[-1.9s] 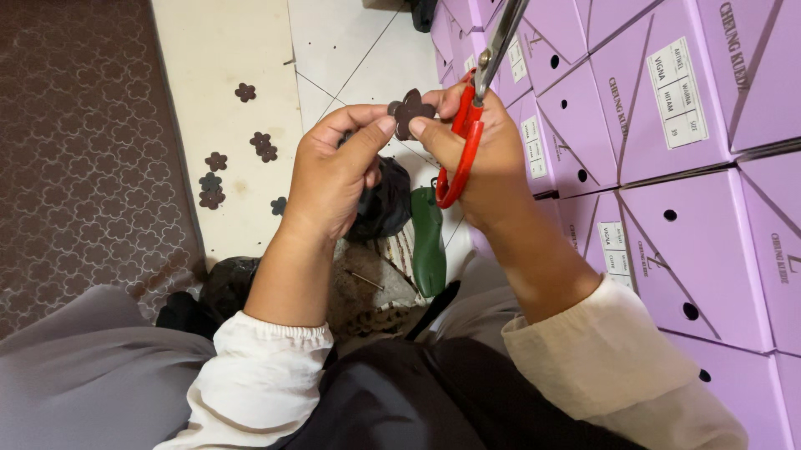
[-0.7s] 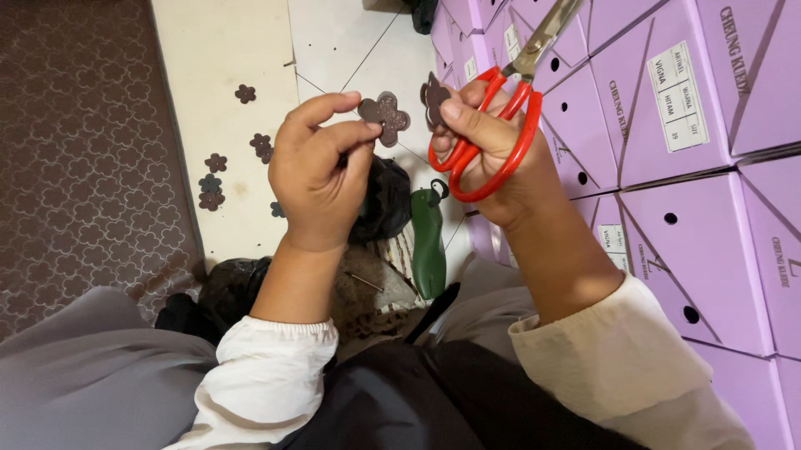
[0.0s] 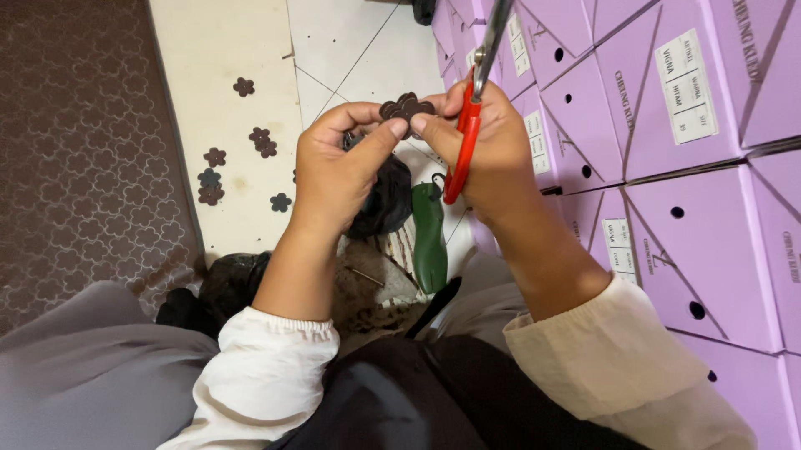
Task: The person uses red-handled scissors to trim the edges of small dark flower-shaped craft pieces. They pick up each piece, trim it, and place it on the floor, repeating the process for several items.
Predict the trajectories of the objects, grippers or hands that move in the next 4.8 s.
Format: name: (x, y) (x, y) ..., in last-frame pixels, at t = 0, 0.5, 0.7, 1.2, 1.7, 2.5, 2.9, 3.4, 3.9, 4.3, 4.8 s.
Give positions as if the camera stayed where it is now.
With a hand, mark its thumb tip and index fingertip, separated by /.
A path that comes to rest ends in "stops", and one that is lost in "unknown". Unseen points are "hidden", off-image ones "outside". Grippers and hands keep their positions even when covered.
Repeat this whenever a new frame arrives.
red-handled scissors: (476, 90) (484, 91) (470, 97) (428, 115) (483, 84) (435, 100) (454, 92) (446, 101) (383, 144) (429, 103) (470, 84)
dark flower-shaped cutout: hidden hidden hidden (385, 167) (411, 121) (399, 137) hidden hidden hidden hidden hidden
dark flower-shaped cutout: hidden hidden hidden hidden hidden hidden hidden hidden hidden (394, 153) (404, 131)
left hand: (393, 124)/(393, 117) (358, 156)/(344, 161) (335, 108)/(383, 140) (354, 99)/(421, 144) (388, 127)/(398, 131) (387, 147)/(389, 148) (368, 178)/(349, 182) (355, 150)/(362, 156) (359, 113)/(385, 167) (363, 114)/(421, 145) (390, 138)/(394, 143)
right hand: (420, 123)/(446, 108) (438, 117)/(458, 108) (425, 130)/(444, 114) (400, 153)/(416, 141) (432, 114)/(455, 103) (403, 135)/(417, 129) (420, 124)/(435, 116) (414, 135)/(428, 123) (386, 176)/(377, 158) (408, 145)/(412, 129) (428, 99)/(446, 103)

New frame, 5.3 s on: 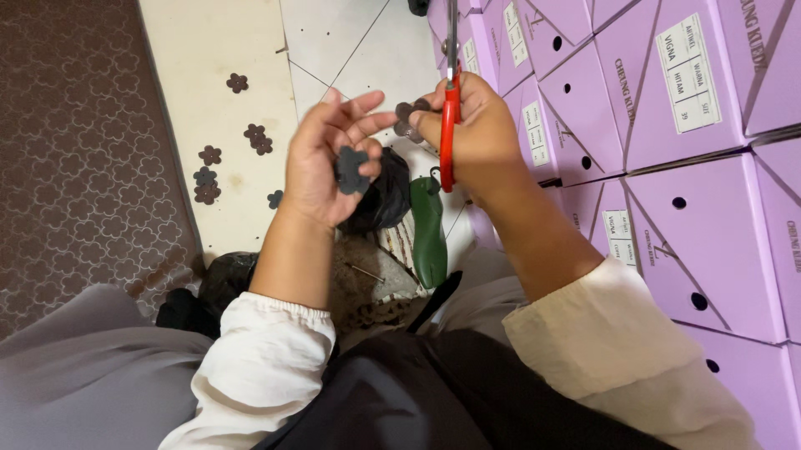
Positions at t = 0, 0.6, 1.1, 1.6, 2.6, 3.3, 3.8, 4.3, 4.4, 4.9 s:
red-handled scissors: (452, 80) (428, 95) (405, 129) (457, 69) (465, 71) (458, 73) (446, 81) (446, 82) (444, 84) (450, 78)
dark flower-shaped cutout: (412, 119) (393, 131) hidden hidden hidden hidden hidden hidden hidden hidden
dark flower-shaped cutout: hidden hidden (303, 85) (372, 98) (405, 108) (399, 111) (390, 117) stops
dark flower-shaped cutout: (352, 170) (354, 145) (301, 88) (362, 98) (368, 116) (342, 135) hidden hidden hidden hidden
left hand: (331, 92)/(378, 99) (344, 143)/(335, 90) (290, 96)/(287, 72) (355, 104)/(352, 81) (351, 114)/(361, 83) (341, 96)/(360, 83) (384, 119)/(389, 111) (382, 120)/(386, 128) (380, 121)/(384, 128) (389, 128)/(392, 125)
right hand: (417, 118)/(433, 105) (397, 133)/(416, 121) (393, 165)/(403, 157) (417, 95)/(425, 105) (421, 110)/(439, 98) (417, 110)/(433, 102) (407, 119)/(428, 107) stops

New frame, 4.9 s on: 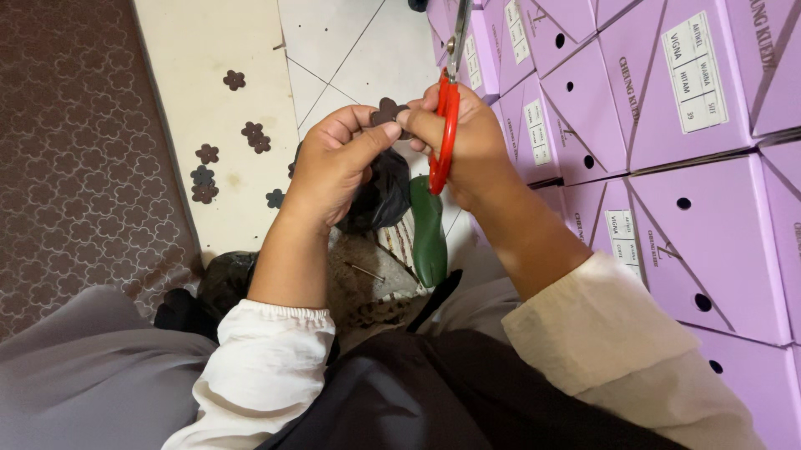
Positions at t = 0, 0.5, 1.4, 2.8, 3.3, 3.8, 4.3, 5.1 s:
red-handled scissors: (451, 75) (447, 78) (446, 76) (444, 90) (435, 97) (457, 79) (402, 108) (395, 106)
dark flower-shaped cutout: (390, 117) (389, 120) (388, 115) (398, 97) (382, 98) (393, 103) (342, 76) (346, 81)
dark flower-shaped cutout: hidden hidden hidden hidden (371, 157) hidden hidden (331, 141)
left hand: (390, 125)/(392, 122) (389, 124)/(389, 127) (384, 118)/(389, 115) (388, 107)/(392, 100) (372, 107)/(384, 98) (392, 113)/(397, 107) (331, 95)/(339, 94) (333, 95)/(351, 97)
right hand: (408, 116)/(426, 105) (406, 117)/(424, 107) (404, 115)/(426, 105) (410, 111)/(427, 96) (404, 119)/(419, 108) (410, 105)/(433, 99) (385, 150)/(420, 116) (386, 142)/(424, 98)

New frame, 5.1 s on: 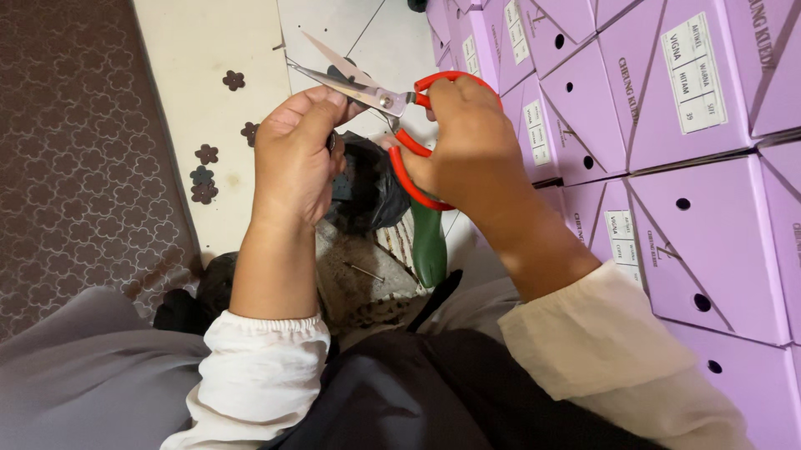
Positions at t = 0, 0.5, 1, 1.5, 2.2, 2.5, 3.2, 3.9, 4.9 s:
red-handled scissors: (396, 106) (437, 93) (440, 77) (446, 78) (405, 107) (404, 107) (426, 94) (452, 61) (414, 109)
dark flower-shaped cutout: (347, 81) (354, 78) (366, 98) (403, 115) (343, 87) (343, 94) (359, 90) hidden hidden
dark flower-shaped cutout: (332, 141) (332, 141) hidden hidden hidden hidden hidden hidden (368, 156)
left hand: (333, 95)/(351, 97) (335, 93)/(348, 87) (355, 99)/(359, 102) (387, 126)/(395, 123) (342, 100)/(342, 104) (337, 102)/(338, 113) (343, 108)/(345, 102) (325, 141)/(331, 152) (316, 36)/(422, 116)
right hand: (386, 142)/(424, 98) (408, 101)/(439, 107) (401, 109)/(431, 109) (409, 115)/(426, 103) (395, 151)/(433, 99) (395, 147)/(437, 104) (398, 122)/(437, 107) (422, 74)/(421, 100) (389, 153)/(394, 114)

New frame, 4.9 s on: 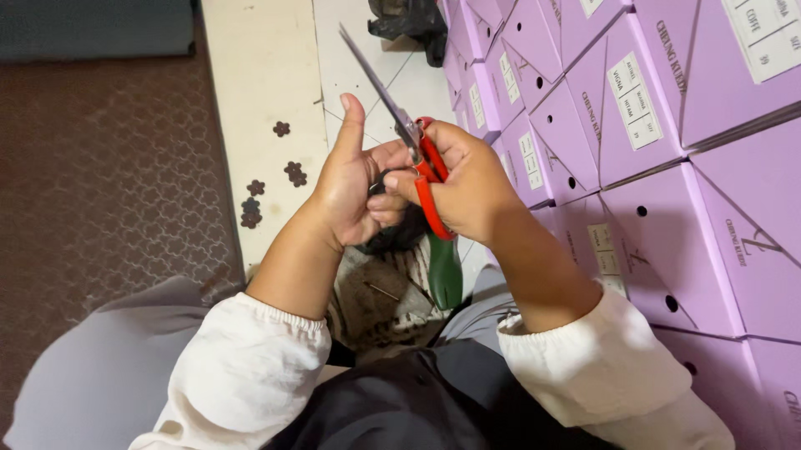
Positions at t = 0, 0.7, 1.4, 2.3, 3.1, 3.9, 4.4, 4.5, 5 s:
red-handled scissors: (416, 148) (478, 119) (493, 111) (430, 136) (424, 137) (471, 123) (477, 117) (472, 117) (415, 140)
dark flower-shaped cutout: (379, 186) (422, 161) (429, 148) (389, 116) (374, 111) (421, 142) (417, 152) (413, 138) (357, 95)
left hand: (337, 96)/(427, 154) (409, 165)/(416, 156) (423, 172)/(420, 158) (374, 123)/(378, 124) (353, 119)/(360, 118) (409, 156)/(415, 143) (410, 161)/(422, 154) (403, 149)/(413, 146) (353, 121)/(357, 113)
right hand: (395, 183)/(400, 152) (438, 149)/(455, 141) (447, 135)/(465, 129) (409, 177)/(444, 147) (402, 175)/(435, 142) (435, 151)/(452, 138) (433, 148)/(450, 135) (429, 143)/(448, 133) (402, 175)/(434, 129)

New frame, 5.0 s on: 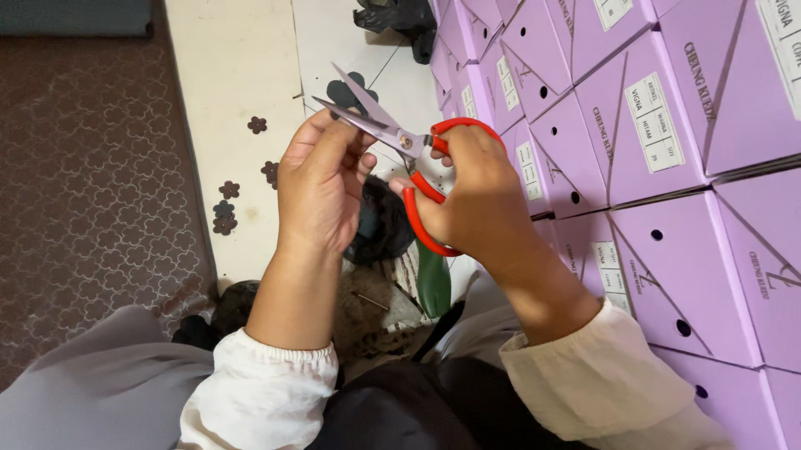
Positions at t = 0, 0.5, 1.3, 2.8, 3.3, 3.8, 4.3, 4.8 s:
red-handled scissors: (416, 148) (421, 140) (413, 139) (502, 114) (515, 114) (505, 116) (497, 115) (453, 144)
dark flower-shaped cutout: (352, 96) (359, 108) (353, 106) (425, 154) (425, 149) (422, 157) (418, 161) (366, 107)
left hand: (347, 124)/(352, 115) (352, 122)/(362, 112) (351, 122)/(364, 109) (401, 148)/(421, 158) (413, 162)/(406, 156) (413, 170)/(424, 158) (407, 171)/(420, 163) (359, 126)/(364, 120)
right hand: (399, 184)/(437, 137) (399, 176)/(445, 135) (389, 174)/(439, 137) (443, 154)/(467, 146) (449, 150)/(474, 143) (446, 159)/(470, 147) (437, 157)/(461, 153) (407, 180)/(451, 146)

